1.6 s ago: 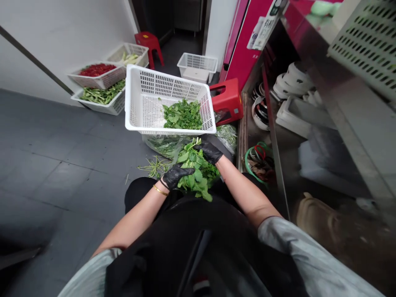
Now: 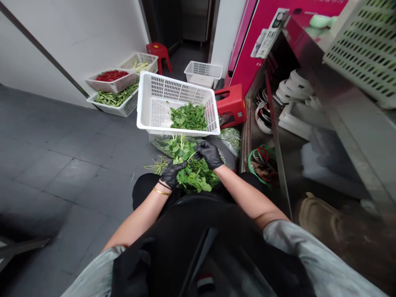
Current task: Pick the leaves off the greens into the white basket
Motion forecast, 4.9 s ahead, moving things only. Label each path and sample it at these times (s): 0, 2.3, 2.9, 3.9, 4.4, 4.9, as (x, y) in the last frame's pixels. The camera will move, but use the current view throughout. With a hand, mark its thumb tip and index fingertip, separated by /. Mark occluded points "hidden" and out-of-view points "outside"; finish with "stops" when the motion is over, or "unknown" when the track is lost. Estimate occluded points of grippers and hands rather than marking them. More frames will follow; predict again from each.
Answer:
bunch of leafy greens: (184, 161) (177, 166) (180, 168) (171, 166) (167, 165) hidden
right hand: (194, 143)/(200, 147) (177, 154)/(181, 156) (193, 149)/(193, 144) (202, 145)/(206, 146) (196, 149)/(198, 150) (199, 158)/(200, 156)

